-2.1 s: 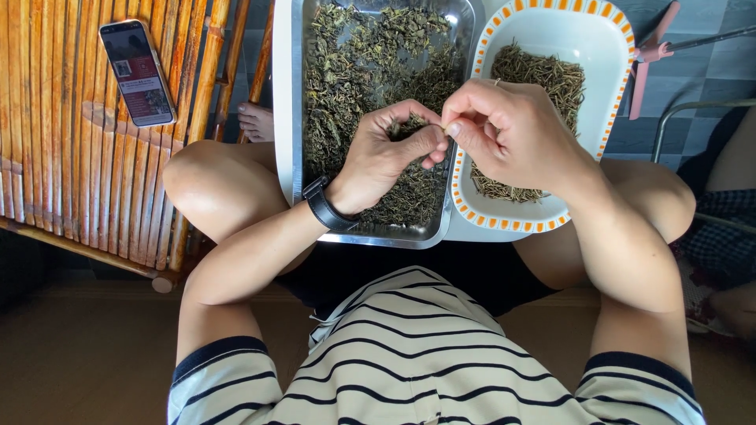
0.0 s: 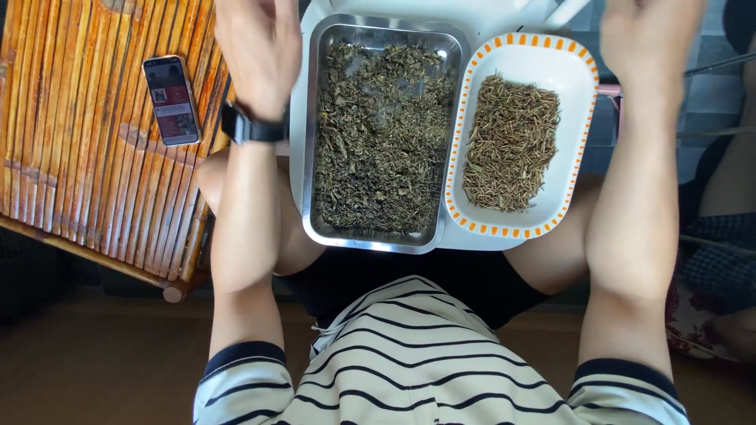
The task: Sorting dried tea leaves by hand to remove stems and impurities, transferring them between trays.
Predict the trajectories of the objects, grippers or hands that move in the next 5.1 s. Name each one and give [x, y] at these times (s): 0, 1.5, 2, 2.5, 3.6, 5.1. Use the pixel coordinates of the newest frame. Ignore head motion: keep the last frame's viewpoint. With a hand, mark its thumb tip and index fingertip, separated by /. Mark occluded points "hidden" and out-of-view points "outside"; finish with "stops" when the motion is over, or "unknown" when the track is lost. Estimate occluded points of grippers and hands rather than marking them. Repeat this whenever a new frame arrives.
left hand: outside [309, 65]/[322, 7] [278, 38]/outside [194, 141]/[121, 125] [211, 117]/[132, 106] [159, 93]/[151, 90]
right hand: outside/[622, 5] [589, 55]/[564, 37] [575, 46]/[564, 33] [574, 54]/[569, 23] [553, 41]/[550, 5] [561, 48]/[562, 11]

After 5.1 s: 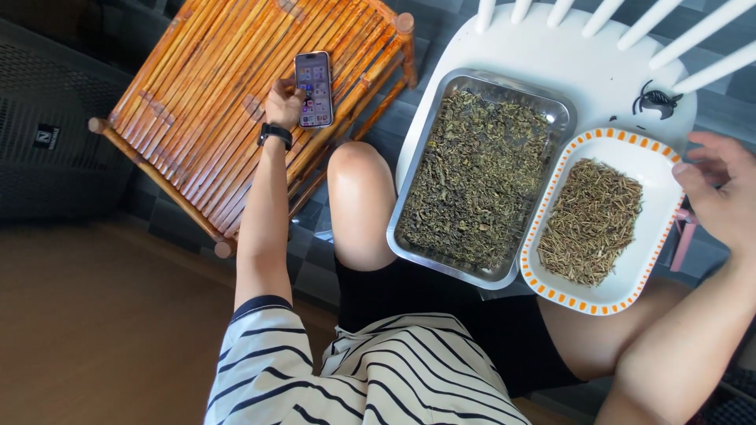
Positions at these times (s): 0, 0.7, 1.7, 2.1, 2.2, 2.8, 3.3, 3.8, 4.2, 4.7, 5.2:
left hand: [300, 89]/[294, 84] [301, 81]/[297, 77] [296, 77]/[296, 78] [298, 78]/[296, 77] [301, 71]/[294, 75] [297, 67]/[295, 61] [302, 71]/[293, 63] [299, 73]/[294, 62] [300, 70]/[294, 62] [316, 59]/[293, 58] [326, 53]/[289, 56]
right hand: [678, 167]/[689, 138] [676, 173]/[684, 144] [676, 173]/[685, 143] [678, 173]/[686, 144] [676, 172]/[685, 143] [677, 176]/[687, 145] [675, 178]/[685, 146] [673, 180]/[682, 148] stops

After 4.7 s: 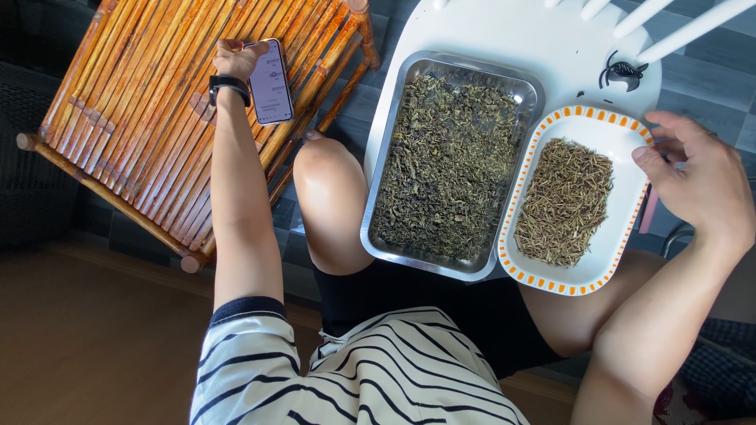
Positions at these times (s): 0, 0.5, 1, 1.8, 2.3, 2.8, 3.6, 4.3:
smartphone: [268, 81] [268, 81] [268, 81] [268, 81] [268, 81] [268, 81] [266, 75] outside
left hand: [268, 45]/[241, 47] [278, 38]/[237, 44] [272, 36]/[241, 41] [275, 38]/[240, 44] [275, 39]/[240, 45] [263, 39]/[242, 45] [298, 104]/[240, 87] [315, 49]/[271, 27]

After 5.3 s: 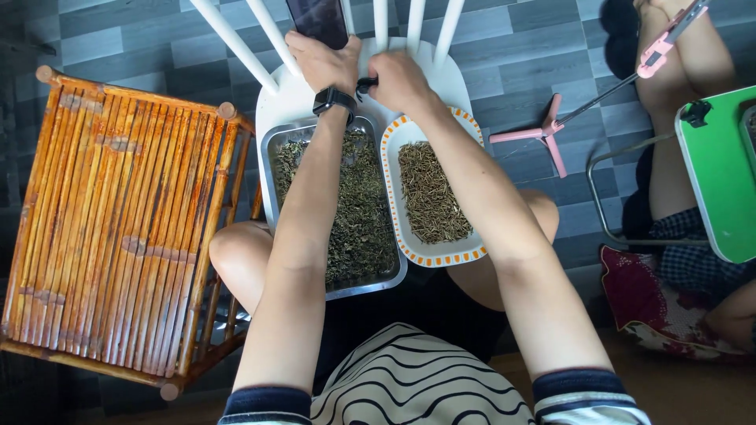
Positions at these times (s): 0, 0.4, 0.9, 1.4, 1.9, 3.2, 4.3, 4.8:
smartphone: [317, 17] [317, 19] [327, 29] hidden hidden hidden hidden hidden
left hand: [351, 37]/[308, 37] [351, 38]/[301, 31] [361, 45]/[296, 28] [338, 131]/[307, 107] [369, 224]/[352, 169] [366, 229]/[372, 193] [347, 182]/[370, 177] [349, 183]/[371, 181]
right hand: [372, 88]/[374, 81] [348, 82]/[357, 62] [352, 84]/[358, 61] [390, 135]/[392, 121] [425, 186]/[418, 158] [408, 187]/[398, 168] [364, 212]/[357, 199] [361, 206]/[360, 202]

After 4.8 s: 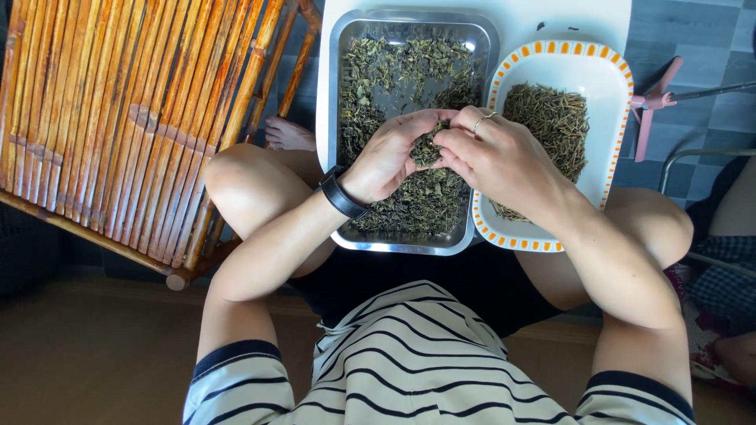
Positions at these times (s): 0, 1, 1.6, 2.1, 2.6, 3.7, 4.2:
left hand: [432, 114]/[457, 117] [420, 109]/[452, 107] [436, 136]/[452, 114] [430, 131]/[455, 110] [414, 105]/[452, 99] [448, 140]/[460, 129] [431, 135]/[428, 137]
right hand: [441, 149]/[441, 144] [464, 116]/[456, 119] [455, 135]/[451, 129] [462, 124]/[456, 125] [469, 122]/[458, 122] [463, 125]/[461, 130] [461, 131]/[460, 133]

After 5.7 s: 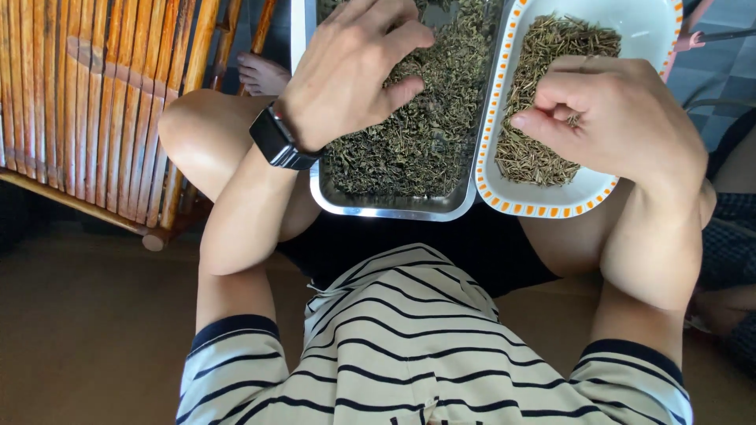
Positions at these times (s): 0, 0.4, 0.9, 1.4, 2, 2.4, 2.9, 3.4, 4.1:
handful of dried tea leaves: hidden hidden hidden hidden hidden hidden [400, 101] [397, 108] [406, 121]
left hand: [419, 86]/[421, 50] [396, 166]/[440, 67] [401, 128]/[416, 116] [415, 127]/[420, 120] [392, 186]/[426, 87] [411, 161]/[424, 102] [422, 113]/[424, 105] [400, 63]/[441, 85] [409, 83]/[444, 92]
right hand: [519, 114]/[555, 121] [469, 128]/[473, 88] [460, 170]/[460, 142] [416, 166]/[432, 111] [448, 180]/[436, 111] [447, 150]/[435, 95] [448, 130]/[437, 92] [453, 116]/[440, 93] [448, 110]/[445, 104]

